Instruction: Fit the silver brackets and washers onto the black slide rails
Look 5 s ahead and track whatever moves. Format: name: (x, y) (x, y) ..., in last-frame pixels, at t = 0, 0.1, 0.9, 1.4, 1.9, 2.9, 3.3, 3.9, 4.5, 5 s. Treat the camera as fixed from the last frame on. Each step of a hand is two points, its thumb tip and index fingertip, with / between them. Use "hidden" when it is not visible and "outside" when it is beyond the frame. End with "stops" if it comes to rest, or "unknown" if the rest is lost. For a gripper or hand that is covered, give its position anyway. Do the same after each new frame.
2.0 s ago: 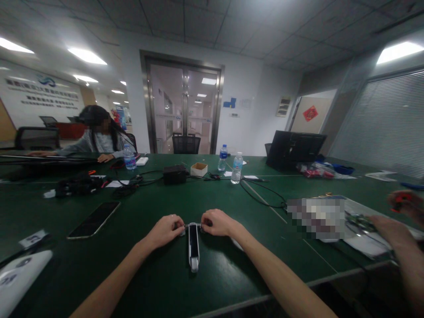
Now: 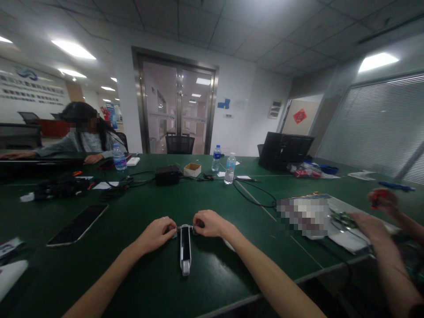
black slide rail with silver edges: (185, 248) (185, 248) (185, 248) (185, 248) (185, 248) (185, 248) (185, 248) (185, 248) (185, 249) (184, 266)
silver bracket: (174, 235) (175, 236) (173, 236) (174, 236) (174, 236) (174, 236) (174, 235) (174, 235) (174, 236) (197, 214)
right hand: (196, 229)/(195, 227) (197, 229)/(196, 228) (196, 229)/(195, 227) (195, 229)/(195, 227) (196, 229)/(195, 228) (196, 229)/(195, 227) (196, 229)/(195, 228) (196, 229)/(195, 228) (196, 229)/(195, 228) (169, 251)/(172, 236)

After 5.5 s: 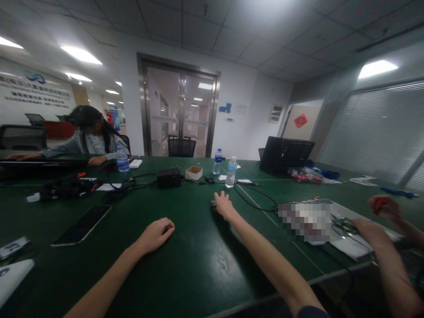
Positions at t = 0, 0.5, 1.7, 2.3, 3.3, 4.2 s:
silver bracket: (214, 203) (221, 200) (223, 196) stops
right hand: (221, 205)/(215, 197) (227, 201)/(221, 196) (227, 198)/(224, 195) stops

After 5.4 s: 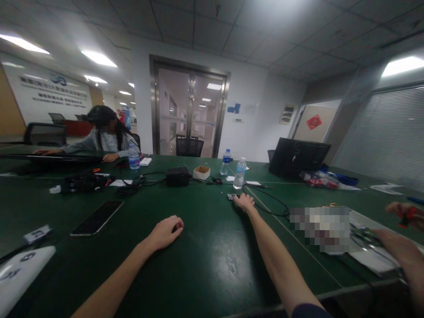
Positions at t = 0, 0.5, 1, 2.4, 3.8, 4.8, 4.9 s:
left hand: (181, 229)/(182, 229) (181, 229)/(182, 229) (182, 229)/(182, 230) (181, 229)/(182, 229) (182, 228)/(182, 229) (180, 221)/(181, 224) (180, 221)/(181, 225)

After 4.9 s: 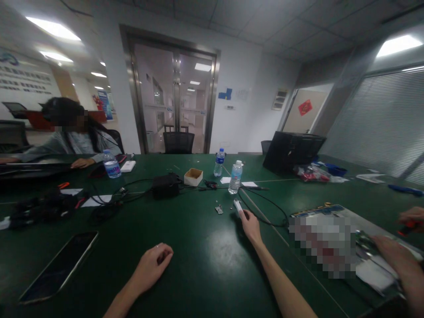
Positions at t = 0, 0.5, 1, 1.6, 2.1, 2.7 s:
black slide rail with silver edges: (240, 211) (239, 211) (218, 238) (181, 296) stops
left hand: (170, 255)/(173, 257) (168, 256)/(171, 260) (171, 255)/(175, 250) (174, 267)/(176, 270) stops
right hand: (242, 211)/(241, 210) (240, 216)/(242, 210) (218, 243)/(220, 241) (203, 261)/(207, 257) (229, 205)/(239, 199) (210, 211)/(211, 203)

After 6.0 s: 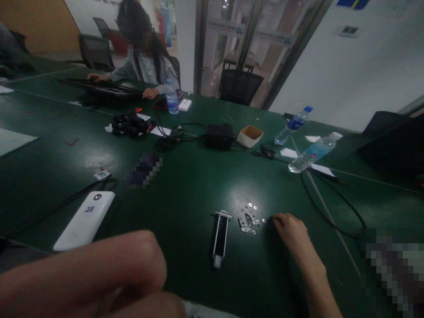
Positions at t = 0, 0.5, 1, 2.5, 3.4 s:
right hand: (276, 219)/(271, 219) (275, 219)/(271, 219) (272, 220)/(269, 218) (238, 216)/(232, 214) (234, 219)/(229, 215)

